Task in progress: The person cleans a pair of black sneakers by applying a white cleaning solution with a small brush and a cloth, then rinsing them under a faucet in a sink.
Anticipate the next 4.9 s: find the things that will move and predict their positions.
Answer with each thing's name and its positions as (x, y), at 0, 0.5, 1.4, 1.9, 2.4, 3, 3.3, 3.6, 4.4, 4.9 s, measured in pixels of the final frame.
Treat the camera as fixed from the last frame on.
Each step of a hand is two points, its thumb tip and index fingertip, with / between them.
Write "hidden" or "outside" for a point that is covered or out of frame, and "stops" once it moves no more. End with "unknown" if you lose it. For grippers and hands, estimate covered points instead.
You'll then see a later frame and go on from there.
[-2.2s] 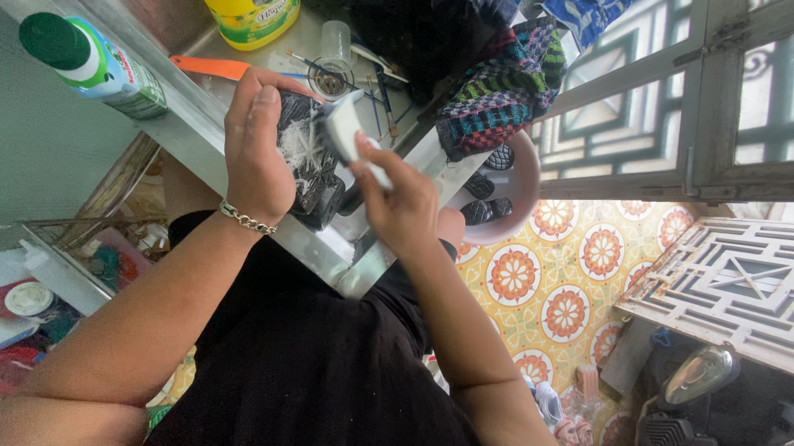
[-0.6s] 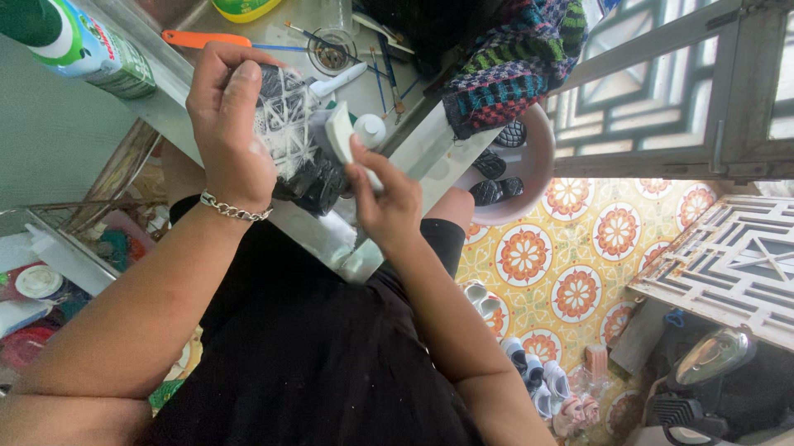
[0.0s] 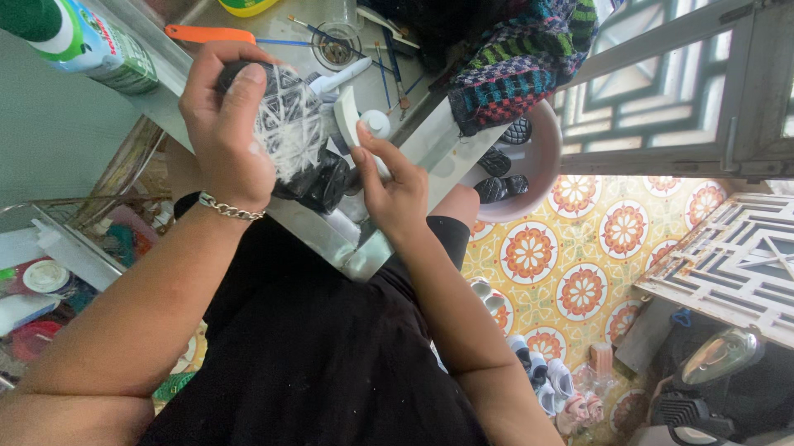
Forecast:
black sneaker: (295, 134) (281, 132) (259, 141) (260, 183) (252, 180) (265, 196) (266, 193) (265, 193) (270, 189) (337, 139)
white scrub brush: (351, 124) (330, 159) (339, 161) (345, 159) (314, 167) (331, 170) (328, 195) (307, 173) (303, 172) (416, 99)
left hand: (254, 75)/(265, 71) (238, 84)/(248, 68) (242, 114)/(199, 85) (258, 183)/(191, 176) (233, 178)/(164, 176) (227, 214)/(225, 190) (231, 216)/(216, 179) (238, 214)/(220, 182) (246, 217)/(228, 185) (292, 222)/(280, 186)
right hand: (356, 150)/(359, 130) (337, 184)/(340, 161) (345, 187)/(346, 170) (353, 183)/(356, 167) (328, 202)/(329, 175) (339, 201)/(339, 170) (335, 213)/(334, 187) (323, 206)/(323, 178) (320, 210)/(321, 180) (347, 156)/(365, 121)

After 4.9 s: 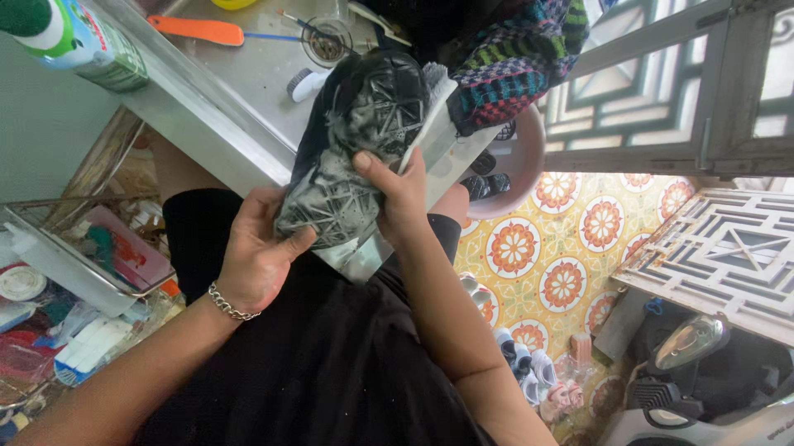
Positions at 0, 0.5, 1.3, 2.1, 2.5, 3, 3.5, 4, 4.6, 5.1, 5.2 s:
black sneaker: (354, 146) (333, 160) (365, 167) (373, 165) (370, 165) (349, 170) (345, 166) (334, 156) (339, 156) (330, 149) (330, 154)
white scrub brush: (431, 109) (393, 94) (403, 146) (409, 152) (419, 142) (387, 165) (371, 174) (364, 164) (381, 159) (368, 165) (365, 169)
left hand: (309, 229)/(296, 193) (336, 110)/(339, 92) (356, 96)/(368, 101) (350, 81)/(380, 100) (349, 80)/(375, 100) (358, 93)/(350, 97) (339, 104)/(340, 104) (323, 95)/(331, 100) (307, 95)/(317, 98) (304, 97)/(311, 98) (298, 96)/(307, 100)
right hand: (364, 164)/(378, 129) (348, 177)/(371, 105) (404, 184)/(414, 147) (420, 189)/(426, 148) (408, 195)/(416, 154) (398, 206)/(405, 171) (390, 208)/(393, 173) (389, 193)/(397, 162) (381, 198)/(385, 169) (373, 208)/(377, 177) (380, 190)/(385, 161)

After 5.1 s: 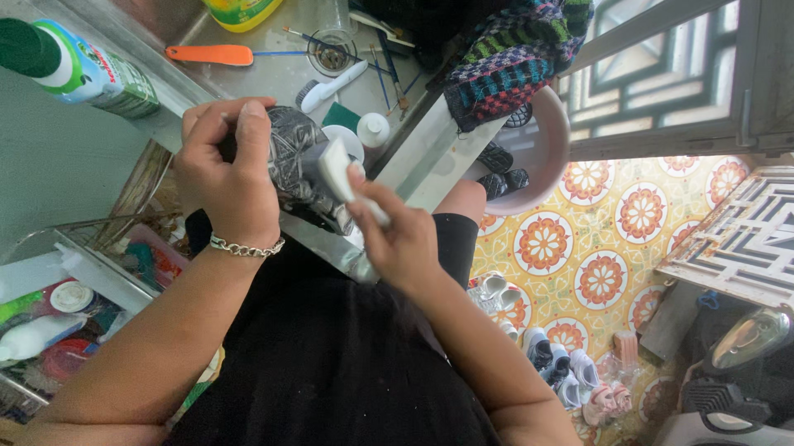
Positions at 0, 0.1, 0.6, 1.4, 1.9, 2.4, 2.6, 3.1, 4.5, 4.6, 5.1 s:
black sneaker: (293, 161) (293, 166) (296, 166) (250, 205) (261, 201) (257, 202) (251, 198) (239, 191) (254, 191) (262, 197) (265, 195)
white scrub brush: (339, 173) (340, 178) (349, 173) (275, 186) (290, 216) (296, 219) (255, 173) (234, 160) (293, 188) (285, 166) (292, 176)
left hand: (258, 112)/(270, 112) (251, 111)/(265, 114) (283, 125)/(261, 116) (244, 246)/(206, 201) (261, 234)/(215, 216) (259, 228)/(230, 193) (258, 226)/(224, 194) (250, 223)/(220, 191) (260, 229)/(238, 176) (274, 229)/(250, 178) (272, 225)/(253, 179)
right hand: (347, 216)/(348, 186) (357, 197)/(360, 168) (353, 199)/(356, 169) (297, 230)/(292, 192) (300, 240)/(295, 209) (305, 245)/(300, 216) (284, 210)/(278, 180) (266, 202)/(254, 164) (311, 222)/(308, 191) (303, 200)/(300, 170) (313, 210)/(309, 184)

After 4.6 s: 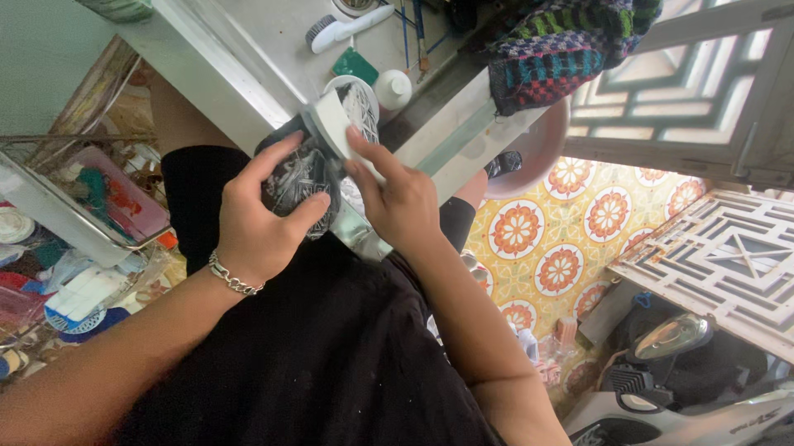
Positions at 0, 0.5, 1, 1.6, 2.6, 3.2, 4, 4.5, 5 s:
black sneaker: (310, 159) (311, 157) (307, 151) (302, 152) (307, 144) (317, 143) (314, 151) (302, 135) (274, 94)
white scrub brush: (335, 126) (336, 139) (330, 134) (309, 116) (321, 135) (350, 177) (363, 95) (402, 89) (381, 117)
left hand: (321, 196)/(298, 134) (317, 191)/(298, 136) (312, 185)/(293, 132) (311, 182)/(295, 129) (303, 177)/(293, 128) (303, 177)/(291, 124) (305, 182)/(293, 127) (298, 196)/(275, 121) (306, 201)/(223, 98)
right hand: (348, 167)/(352, 134) (352, 179)/(354, 151) (345, 176)/(349, 143) (338, 164)/(339, 131) (343, 176)/(342, 143) (355, 202)/(356, 170) (372, 133)/(375, 106) (403, 129)/(413, 99) (351, 116)/(354, 116)

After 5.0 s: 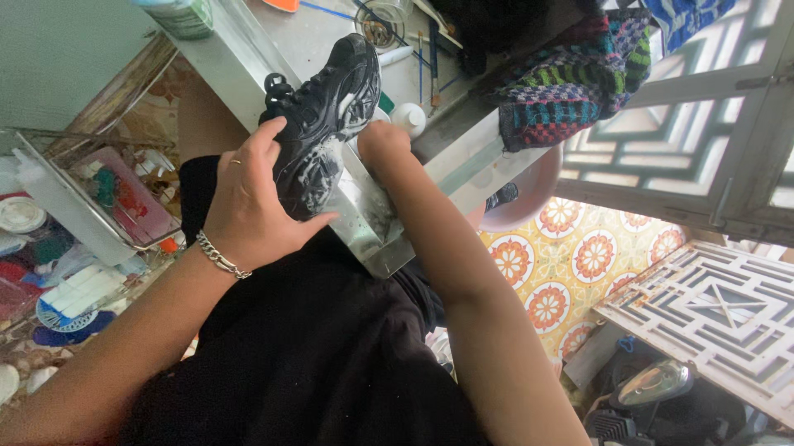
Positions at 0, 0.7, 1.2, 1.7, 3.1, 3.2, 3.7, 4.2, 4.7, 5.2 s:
black sneaker: (320, 121) (349, 131) (348, 131) (351, 131) (346, 204) (342, 199) (348, 188) (366, 151) (363, 161) (346, 178)
white scrub brush: (407, 149) (375, 186) (367, 189) (336, 212) (423, 157) (416, 161) (413, 182) (370, 204) (421, 167) (415, 173)
left hand: (333, 219)/(278, 122) (349, 234)/(363, 141) (351, 235)/(360, 138) (344, 222)/(360, 139) (306, 280)/(331, 238) (307, 275)/(331, 228) (330, 261)/(343, 193) (364, 231)/(371, 166) (347, 238)/(365, 176) (326, 252)/(349, 201)
right hand: (368, 142)/(370, 143) (382, 213)/(389, 185) (375, 217)/(381, 187) (358, 244)/(359, 217) (430, 184)/(436, 167) (428, 194)/(431, 176) (421, 214)/(431, 186) (388, 241)/(394, 212) (429, 199)/(436, 174) (421, 204)/(428, 175)

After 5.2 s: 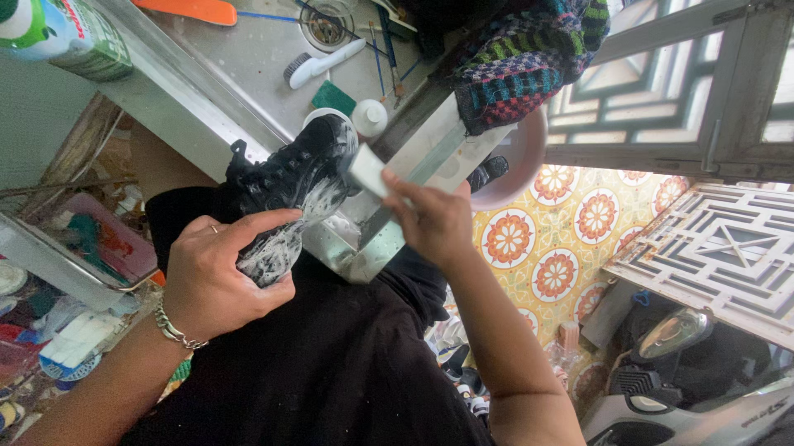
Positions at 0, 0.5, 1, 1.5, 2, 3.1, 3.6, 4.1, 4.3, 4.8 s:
black sneaker: (290, 192) (283, 186) (279, 187) (281, 189) (281, 189) (244, 114) (296, 127) (303, 131) stops
white scrub brush: (370, 172) (351, 199) (332, 207) (370, 142) (354, 161) (328, 140) (358, 176) (378, 177) (358, 199) (342, 220)
left hand: (285, 270)/(296, 216) (279, 268)/(283, 213) (276, 266)/(279, 215) (273, 270)/(277, 220) (275, 266)/(278, 217) (263, 219)/(219, 164) (334, 221)/(304, 164) (353, 214)/(318, 169) (352, 216)/(318, 169) (339, 223)/(307, 182)
right hand: (382, 202)/(383, 172) (376, 227)/(373, 200) (362, 232)/(356, 205) (384, 166)/(385, 143) (372, 185)/(370, 159) (344, 140)/(347, 142) (372, 206)/(373, 177) (392, 203)/(396, 178) (376, 228)/(379, 200) (368, 252)/(369, 227)

